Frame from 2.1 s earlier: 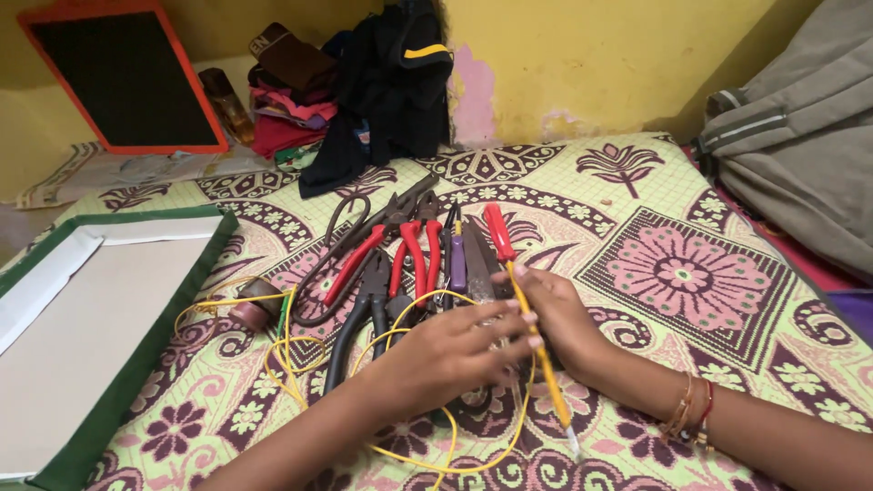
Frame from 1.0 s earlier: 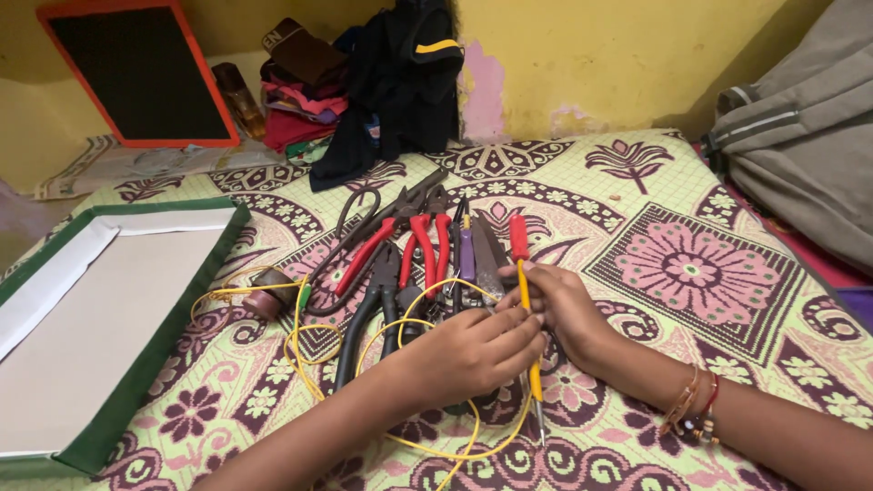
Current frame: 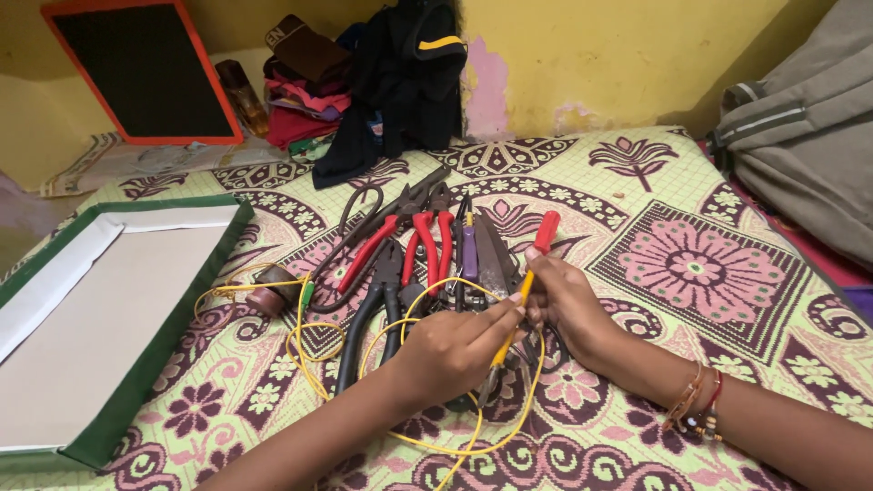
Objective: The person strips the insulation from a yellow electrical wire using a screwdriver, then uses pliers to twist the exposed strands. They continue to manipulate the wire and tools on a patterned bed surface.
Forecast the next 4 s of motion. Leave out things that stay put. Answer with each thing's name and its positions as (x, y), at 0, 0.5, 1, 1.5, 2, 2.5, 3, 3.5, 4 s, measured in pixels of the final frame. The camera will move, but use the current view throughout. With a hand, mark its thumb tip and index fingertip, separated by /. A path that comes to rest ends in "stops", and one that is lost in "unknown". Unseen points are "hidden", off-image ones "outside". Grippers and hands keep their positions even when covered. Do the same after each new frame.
screwdriver with red handle and yellow shaft: (518, 304) (520, 309) (492, 307) (492, 298) (492, 271) (479, 275) (477, 280) (476, 282) (575, 239)
left hand: (512, 336)/(514, 313) (518, 346)/(512, 320) (499, 321)/(475, 340) (497, 315)/(477, 330) (418, 257)/(442, 305) (384, 234)/(430, 242) (390, 235)/(435, 256) (381, 231)/(432, 257) (504, 165)/(515, 167)
right hand: (534, 254)/(528, 277) (531, 256)/(519, 279) (519, 279)/(505, 269) (521, 283)/(523, 246) (532, 272)/(519, 247) (531, 288)/(533, 270) (527, 303)/(537, 286) (523, 302)/(520, 272) (633, 308)/(620, 270)

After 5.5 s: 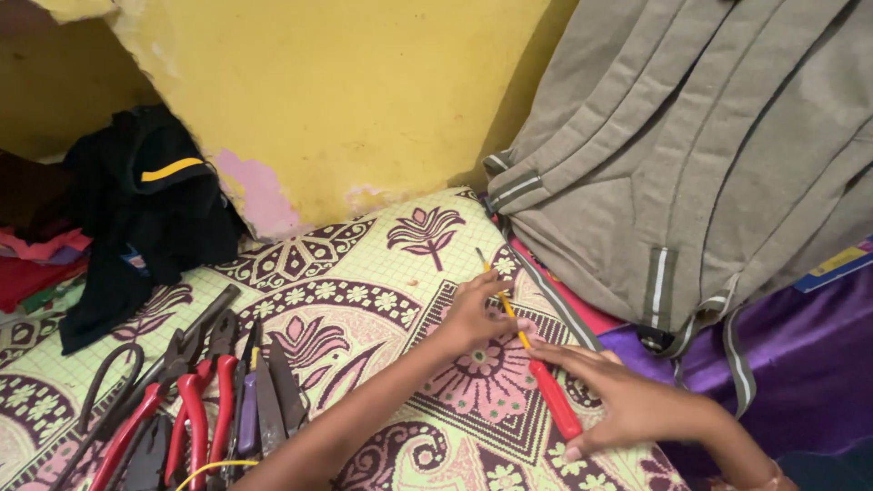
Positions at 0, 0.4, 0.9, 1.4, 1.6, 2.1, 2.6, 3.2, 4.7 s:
screwdriver with red handle and yellow shaft: (525, 344) (519, 342) (526, 339) (525, 334) (523, 334) (480, 321) stops
screwdriver with dark green handle: outside outside outside outside outside outside outside outside (201, 464)
yellow electrical wire: (218, 465) (218, 465) (218, 465) (218, 465) (218, 465) (218, 465) (218, 465) (218, 465) outside
left hand: (523, 327)/(506, 285) (519, 329)/(491, 280) (533, 329)/(499, 282) (525, 331)/(501, 280) (529, 332)/(499, 282) (462, 376)/(452, 323) (228, 480)/(204, 420) outside/(136, 487) outside
right hand: (569, 460)/(528, 353) (546, 440)/(531, 360) (554, 425)/(533, 381) (538, 432)/(529, 371) (537, 435)/(531, 368) (530, 469)/(511, 404) outside/(311, 454) outside/(277, 490) outside

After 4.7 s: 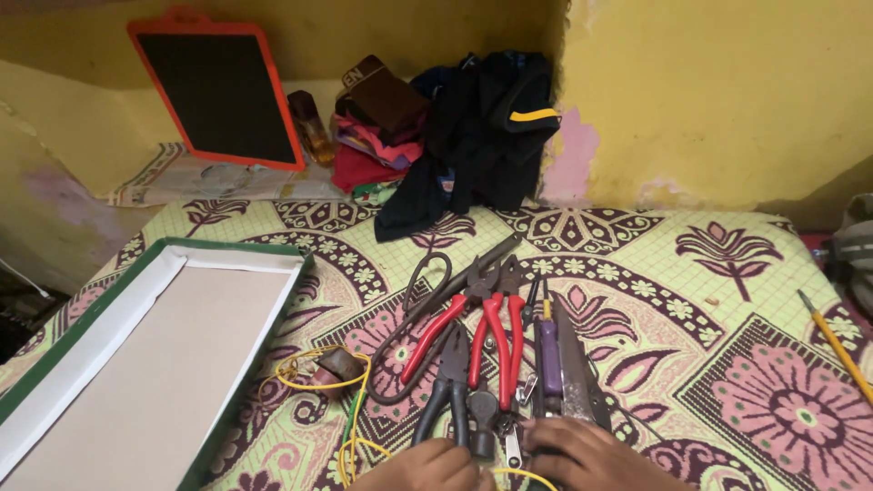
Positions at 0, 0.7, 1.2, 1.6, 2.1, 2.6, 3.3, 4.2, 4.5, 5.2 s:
screwdriver with dark green handle: (537, 402) (570, 398) (611, 334) (626, 338) (625, 340) (660, 348) (595, 460) (629, 477) (612, 481) (633, 483)
yellow electrical wire: (471, 475) (508, 463) (485, 448) (476, 439) (472, 453) stops
left hand: (465, 482)/(482, 471) (479, 475)/(495, 449) (484, 456)/(481, 427) (473, 424)/(475, 407) (469, 417)/(473, 396) (474, 423)/(474, 395) (494, 448)/(489, 424) (452, 387)/(461, 383) (448, 386)/(456, 405) (460, 393)/(467, 381)
right hand: (555, 486)/(529, 462) (579, 477)/(550, 423) (613, 418)/(606, 381) (652, 360)/(642, 347) (662, 361)/(649, 346) (731, 331)/(724, 320) (683, 437)/(668, 423) (677, 441)/(658, 407) (690, 412)/(651, 424) (675, 456)/(668, 420)

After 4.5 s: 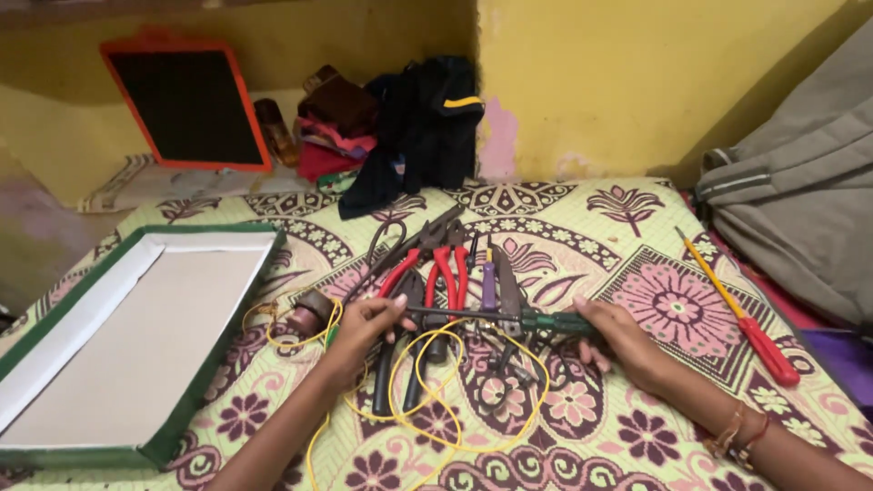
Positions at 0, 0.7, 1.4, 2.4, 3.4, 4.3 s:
screwdriver with dark green handle: (507, 318) (517, 317) (513, 321) (515, 310) (504, 319) (480, 327)
left hand: (402, 305)/(410, 324) (414, 316)/(420, 311) (413, 315)/(419, 306) (408, 318)/(413, 310) (409, 312)/(415, 310) (422, 308)/(420, 289)
right hand: (582, 306)/(560, 326) (572, 338)/(569, 318) (561, 345)/(557, 309) (579, 319)/(577, 294) (560, 342)/(545, 309) (529, 377)/(520, 344)

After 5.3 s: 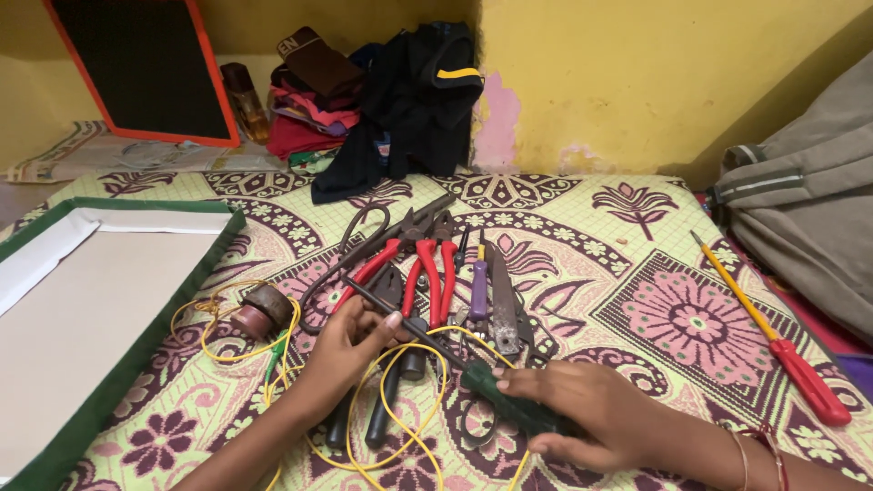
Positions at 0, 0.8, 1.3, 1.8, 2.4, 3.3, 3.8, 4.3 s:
left hand: (395, 320)/(391, 321) (392, 320)/(392, 328) (393, 319)/(392, 323) (390, 316)/(393, 315) (378, 302)/(388, 321) (377, 300)/(391, 329) (358, 292)/(371, 317) (356, 295)/(371, 310)
right hand: (536, 448)/(509, 385) (535, 457)/(509, 395) (533, 469)/(505, 396) (539, 435)/(510, 390) (537, 452)/(512, 386) (541, 445)/(511, 402) (517, 431)/(505, 391) (548, 422)/(503, 403)

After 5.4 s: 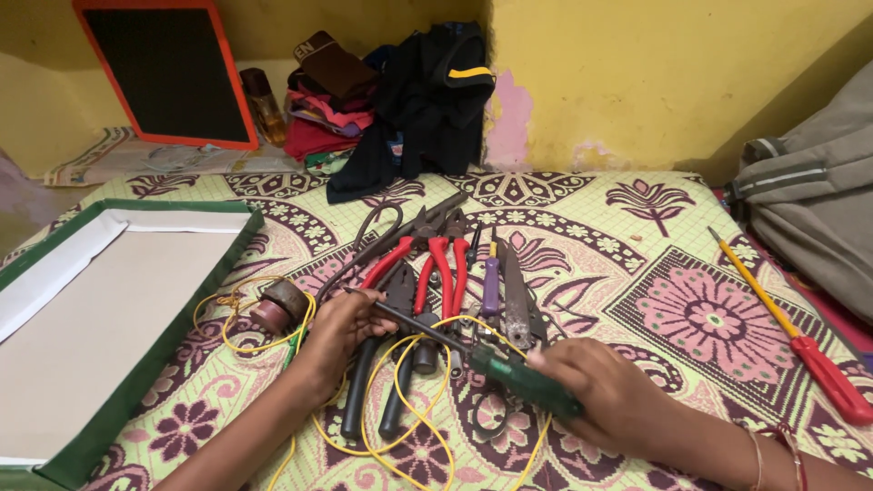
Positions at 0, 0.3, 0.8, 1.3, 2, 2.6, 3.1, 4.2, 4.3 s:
screwdriver with dark green handle: (461, 348) (456, 369) (462, 362) (466, 339) (463, 350) (466, 356) (465, 351) (479, 341) (480, 347)
right hand: (545, 410)/(535, 359) (540, 419)/(518, 386) (541, 435)/(521, 373) (538, 398)/(532, 343) (535, 415)/(546, 387) (534, 418)/(545, 386) (532, 417)/(549, 387) (553, 375)/(536, 348) (552, 381)/(536, 353)

